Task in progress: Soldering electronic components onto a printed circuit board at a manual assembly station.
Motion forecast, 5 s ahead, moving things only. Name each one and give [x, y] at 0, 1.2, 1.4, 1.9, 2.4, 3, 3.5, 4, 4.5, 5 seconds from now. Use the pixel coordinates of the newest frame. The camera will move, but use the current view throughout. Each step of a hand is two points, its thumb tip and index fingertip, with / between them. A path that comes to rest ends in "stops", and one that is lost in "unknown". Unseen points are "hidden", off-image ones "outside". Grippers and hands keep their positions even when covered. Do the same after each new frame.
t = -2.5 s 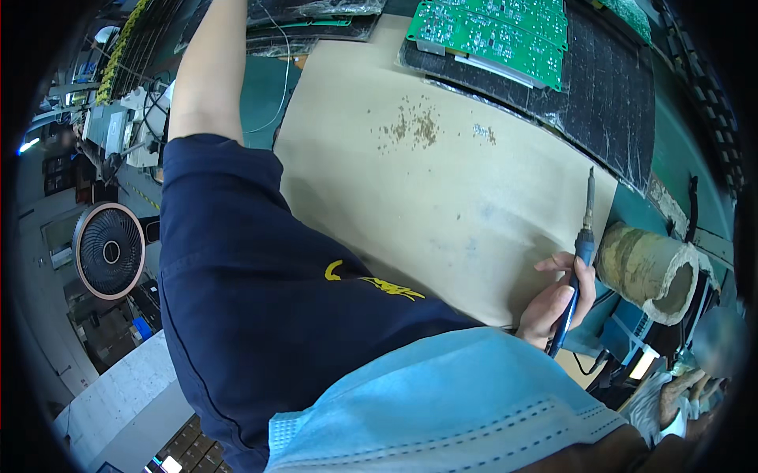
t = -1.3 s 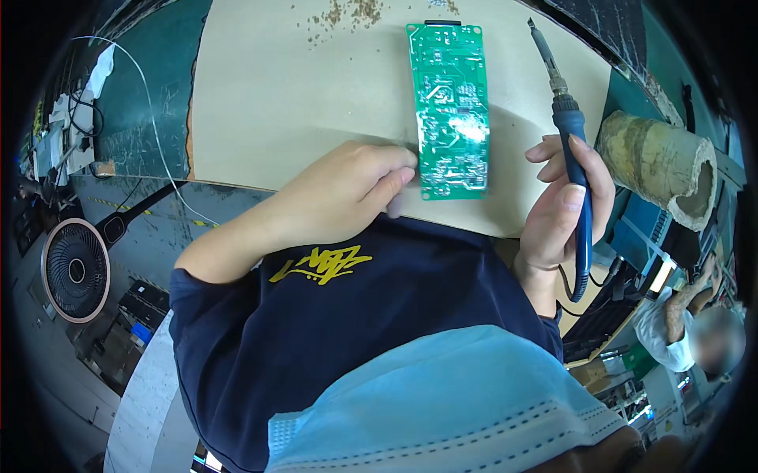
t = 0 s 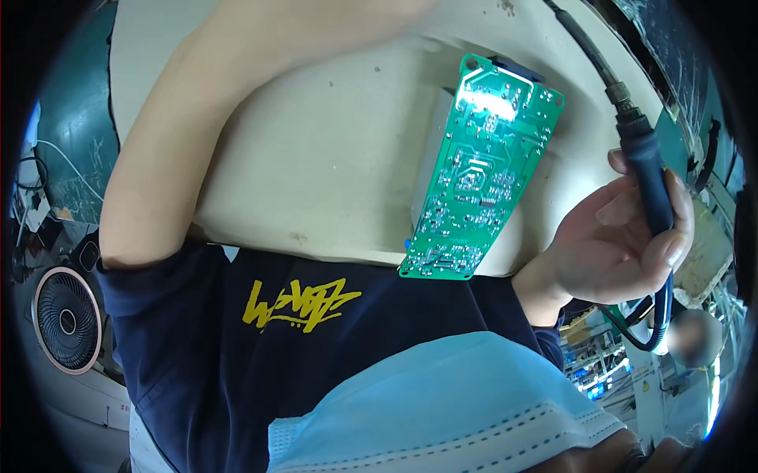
blue-handled soldering iron: [637, 136] [587, 96] [586, 97] [600, 105] [617, 253] [536, 290] [525, 287] [527, 287] [529, 287] [545, 288]
thin silver solder wire: [71, 163] [85, 125] [84, 129] [77, 133] [80, 232] [132, 277] [158, 287] [162, 280] [160, 277] [157, 275]
left hand: outside outside outside outside [491, 142]/[493, 121] [451, 264]/[473, 257] [485, 179]/[494, 182] [490, 192]/[499, 198] [485, 186]/[496, 191] [484, 184]/[498, 189]
right hand: [679, 253]/[668, 157] [643, 201]/[613, 118] [640, 198]/[612, 119] [645, 218]/[627, 135] [613, 347]/[639, 300] [534, 355]/[546, 328] [522, 358]/[530, 324] [521, 361]/[531, 325] [529, 357]/[538, 325] [541, 354]/[550, 325]

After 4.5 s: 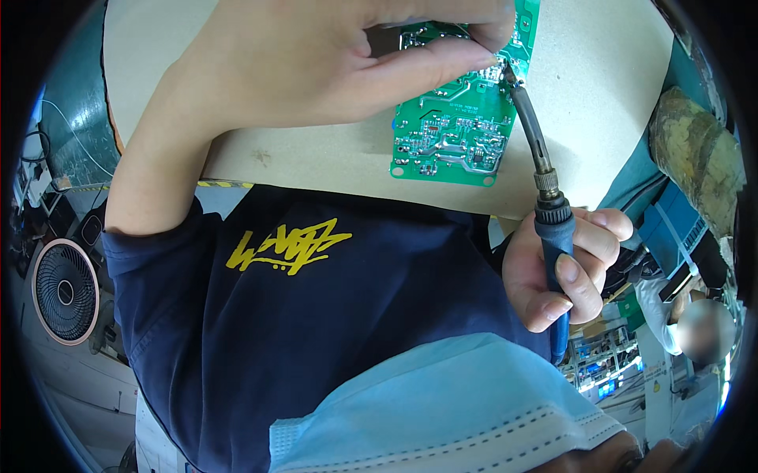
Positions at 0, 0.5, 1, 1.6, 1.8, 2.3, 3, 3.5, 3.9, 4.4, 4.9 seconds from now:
blue-handled soldering iron: [553, 220] [574, 224] [562, 236] [549, 228] [568, 241] [618, 147] [695, 202] [690, 196] [680, 173] [681, 150] [677, 146]
green circuit board: [464, 83] [464, 83] [464, 83] [464, 83] [464, 83] [454, 47] hidden hidden hidden hidden hidden
thin silver solder wire: [75, 135] [74, 136] [69, 141] [70, 145] [71, 145] [41, 173] [129, 108] hidden hidden hidden hidden
left hand: [470, 51]/[480, 41] [469, 51]/[483, 41] [467, 51]/[477, 40] [469, 50]/[472, 41] [475, 47]/[483, 41] outside unknown
right hand: [556, 322]/[570, 271] [572, 319]/[585, 273] [560, 339]/[572, 291] [536, 345]/[551, 293] [546, 363]/[565, 310] [515, 255]/[578, 177] [641, 270]/[684, 219] [643, 282]/[679, 216] [650, 258]/[680, 197] [650, 238]/[681, 182] [647, 234]/[675, 171]

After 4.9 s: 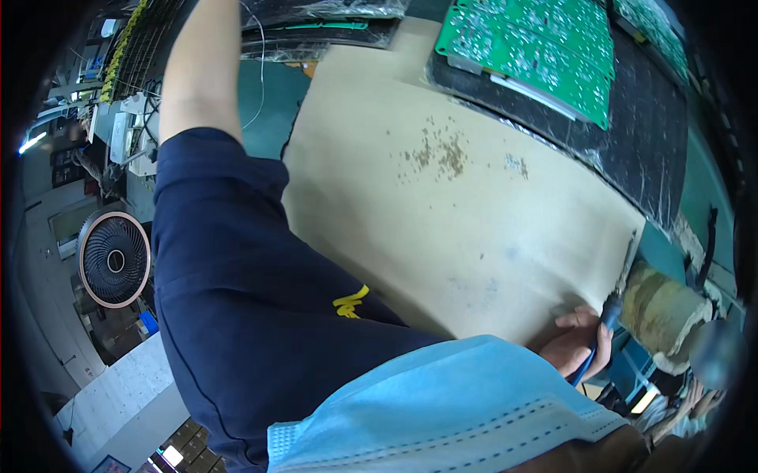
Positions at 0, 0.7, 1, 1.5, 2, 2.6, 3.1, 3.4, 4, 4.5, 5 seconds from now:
blue-handled soldering iron: [611, 310] [590, 300] [599, 291] [609, 262] [651, 331] [651, 399] [595, 265] [584, 240] [573, 229] [578, 232] [582, 236]
green circuit board: hidden [415, 199] [503, 265] [510, 273] stops
thin silver solder wire: [263, 65] [230, 219] [243, 222] [271, 194] [311, 162] [282, 173] [285, 166] [299, 165] [321, 161] [322, 163] [313, 165]
left hand: outside [341, 191]/[367, 206] [464, 301]/[457, 300] [503, 170]/[527, 130] [512, 151]/[525, 142] [495, 153]/[491, 147] [505, 148]/[500, 145] stops
right hand: [584, 362]/[609, 324] [579, 351]/[593, 310] [594, 347]/[610, 294] [634, 325]/[627, 262] [605, 400]/[649, 363] [600, 442]/[638, 424] [616, 332]/[613, 281] [607, 297]/[600, 252] [599, 291]/[588, 237] [604, 297]/[592, 240] [608, 304]/[597, 246]

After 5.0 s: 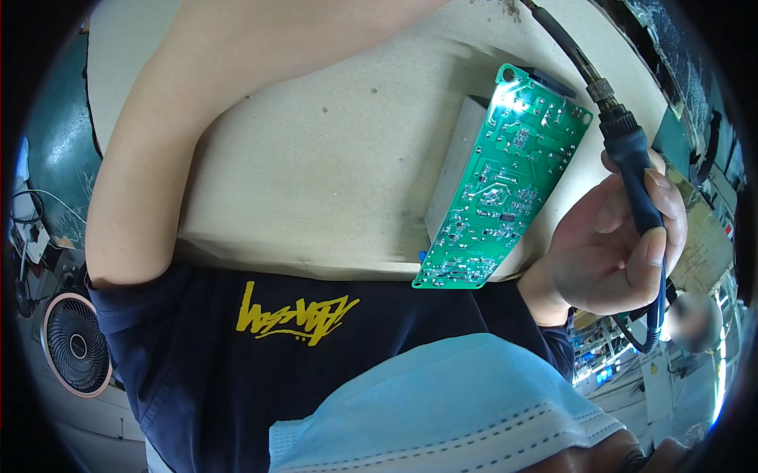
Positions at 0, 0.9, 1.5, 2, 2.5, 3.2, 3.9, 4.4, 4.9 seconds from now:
blue-handled soldering iron: [622, 132] [574, 283] [547, 287] stops
thin silver solder wire: [59, 203] [98, 292] [152, 337] [157, 337] [176, 354] [167, 343] [167, 342] [161, 336] hidden
left hand: outside [432, 266]/[444, 268] [494, 184]/[504, 186] [502, 188]/[515, 199] [517, 202]/[529, 215] [506, 198]/[517, 205] [506, 190]/[522, 201] [499, 181]/[511, 195] unknown
right hand: [661, 266]/[655, 162] [570, 352]/[585, 318] [541, 357]/[552, 320] [542, 356]/[552, 316] [542, 356]/[554, 316] [540, 356]/[552, 320] stops

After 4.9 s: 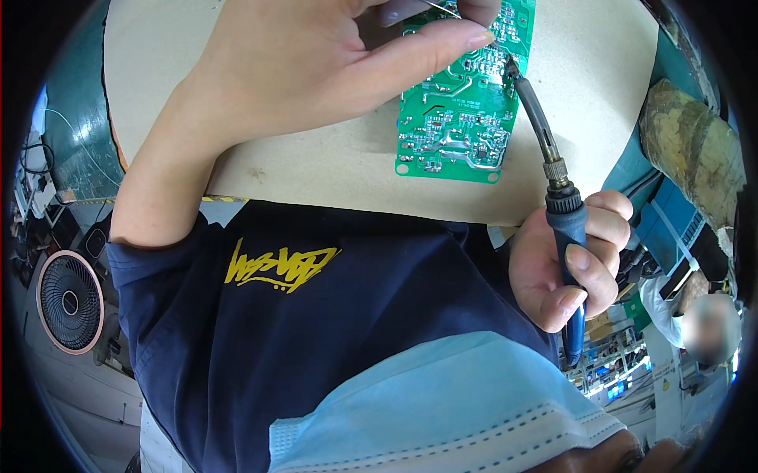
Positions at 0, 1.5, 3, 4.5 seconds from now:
blue-handled soldering iron: [565, 208] [582, 201] stops
right hand: [566, 313]/[577, 256] [600, 297]/[604, 243] [601, 292]/[600, 240] [593, 292]/[597, 240]

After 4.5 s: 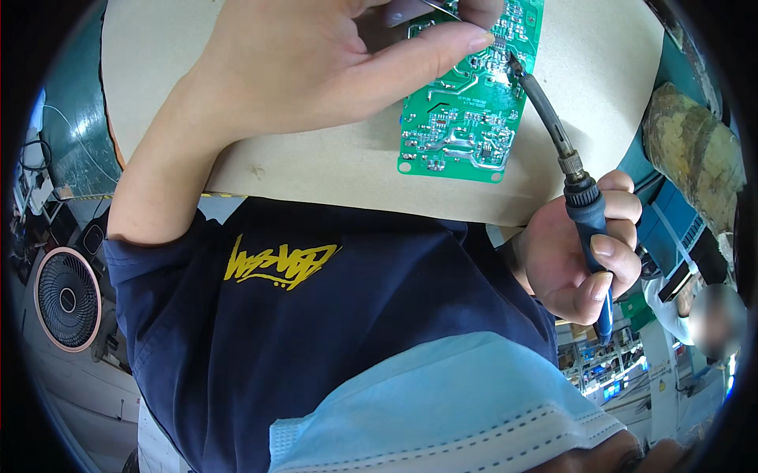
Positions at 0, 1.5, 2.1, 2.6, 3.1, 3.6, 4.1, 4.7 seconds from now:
left hand: [454, 33]/[465, 27] [462, 35]/[469, 33] [468, 34]/[471, 25] [464, 40]/[470, 35] [478, 42]/[482, 38] [475, 40]/[482, 36] [483, 37]/[488, 27] [481, 42]/[487, 33]
right hand: [593, 295]/[599, 243] [595, 292]/[594, 246] [595, 294]/[595, 246] [596, 293]/[596, 245] [599, 297]/[599, 245] [593, 301]/[597, 248] [583, 306]/[582, 253] [586, 305]/[585, 249]

